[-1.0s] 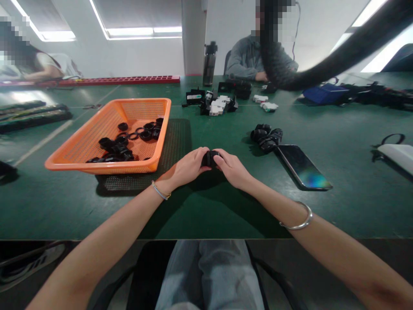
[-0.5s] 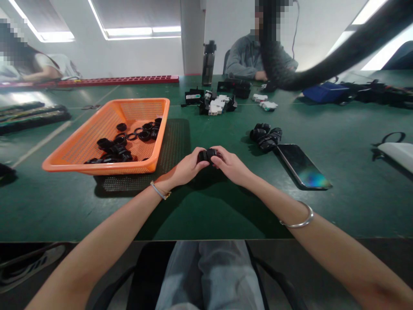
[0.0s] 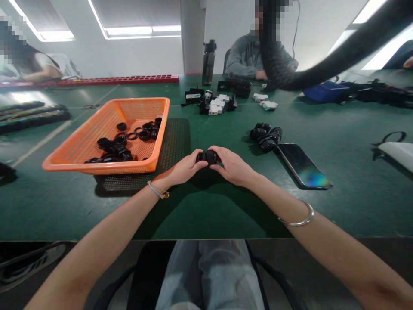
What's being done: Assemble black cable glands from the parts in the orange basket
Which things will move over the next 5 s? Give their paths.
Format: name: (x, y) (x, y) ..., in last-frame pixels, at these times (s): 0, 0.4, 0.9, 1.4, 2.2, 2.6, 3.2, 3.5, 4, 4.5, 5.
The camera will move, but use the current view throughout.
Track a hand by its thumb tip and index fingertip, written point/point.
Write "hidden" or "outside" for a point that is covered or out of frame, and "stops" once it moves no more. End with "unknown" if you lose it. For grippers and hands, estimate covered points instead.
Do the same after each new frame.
left hand: (207, 162)/(205, 160) (207, 161)/(206, 161) (208, 168)/(206, 155) (209, 167)/(208, 155) (208, 160)/(207, 160) (209, 166)/(208, 154) (211, 163)/(209, 150) (205, 151)/(207, 153) (209, 163)/(206, 156) stops
right hand: (209, 165)/(204, 154) (208, 165)/(206, 156) (210, 160)/(207, 157) (210, 154)/(212, 164) (208, 163)/(205, 153) (209, 156)/(206, 155) (210, 150)/(207, 156) (209, 160)/(204, 147) (208, 165)/(204, 153) (209, 158)/(206, 156) (208, 155)/(207, 161)

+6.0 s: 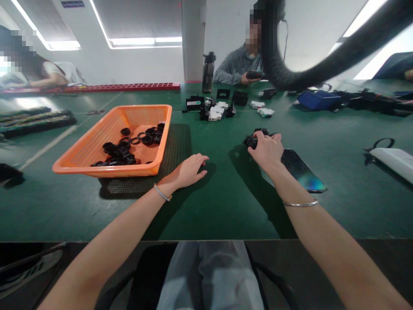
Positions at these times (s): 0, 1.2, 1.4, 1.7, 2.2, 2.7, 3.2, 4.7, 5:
black cable gland: (156, 138) (156, 138) (154, 137) (153, 133) (152, 131) (212, 154) (211, 156) stops
left hand: (205, 171)/(208, 162) (153, 135)/(155, 130) (151, 144)/(154, 138) (149, 141)/(152, 137) (154, 139)/(157, 131) (204, 163)/(217, 150) (204, 165)/(205, 153) (207, 160)/(204, 154) (207, 160)/(204, 154)
right hand: (249, 147)/(251, 140) (225, 158)/(221, 155) (225, 158)/(221, 156) (225, 158)/(221, 156) (224, 159)/(221, 157) (216, 155)/(207, 152) (213, 159)/(212, 150) stops

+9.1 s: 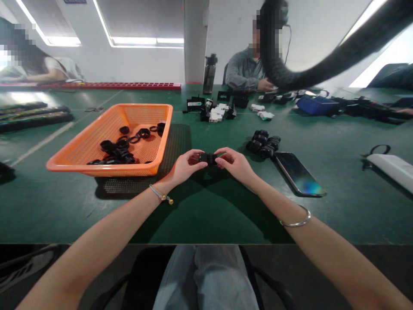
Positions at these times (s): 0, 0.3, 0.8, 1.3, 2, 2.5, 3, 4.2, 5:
right hand: (214, 161)/(214, 157) (214, 167)/(212, 157) (213, 165)/(211, 158) (213, 162)/(213, 163) (214, 160)/(212, 159) (215, 164)/(213, 157) (213, 161)/(213, 161) (214, 163)/(213, 159) (216, 157)/(216, 166)

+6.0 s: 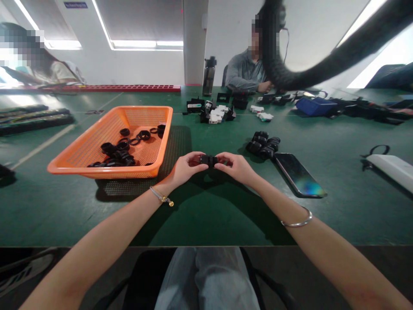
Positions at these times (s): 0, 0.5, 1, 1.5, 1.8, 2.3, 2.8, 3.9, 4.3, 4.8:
left hand: (208, 168)/(205, 156) (208, 168)/(205, 157) (210, 167)/(205, 161) (211, 173)/(207, 162) (210, 171)/(207, 160) (205, 164)/(206, 162) (210, 172)/(207, 160) (210, 170)/(209, 163) (213, 170)/(212, 164) (213, 175)/(212, 162)

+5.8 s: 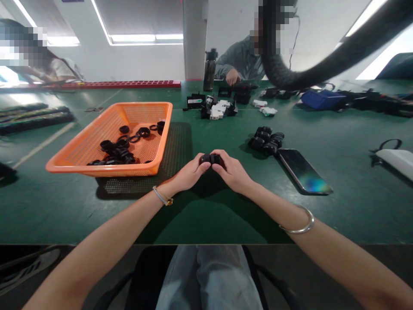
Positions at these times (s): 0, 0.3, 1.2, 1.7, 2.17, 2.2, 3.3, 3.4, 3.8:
left hand: (210, 162)/(208, 164) (213, 167)/(211, 162) (207, 157)/(205, 164) (213, 167)/(210, 159) (213, 174)/(212, 160) (213, 174)/(212, 160) (214, 167)/(211, 157) (214, 169)/(212, 157) (214, 171)/(212, 158)
right hand: (211, 164)/(210, 159) (212, 166)/(215, 162) (210, 162)/(209, 156) (215, 157)/(213, 160) (213, 154)/(218, 164) (213, 154)/(218, 164) (214, 157)/(213, 159) (215, 156)/(214, 161) (215, 152)/(217, 164)

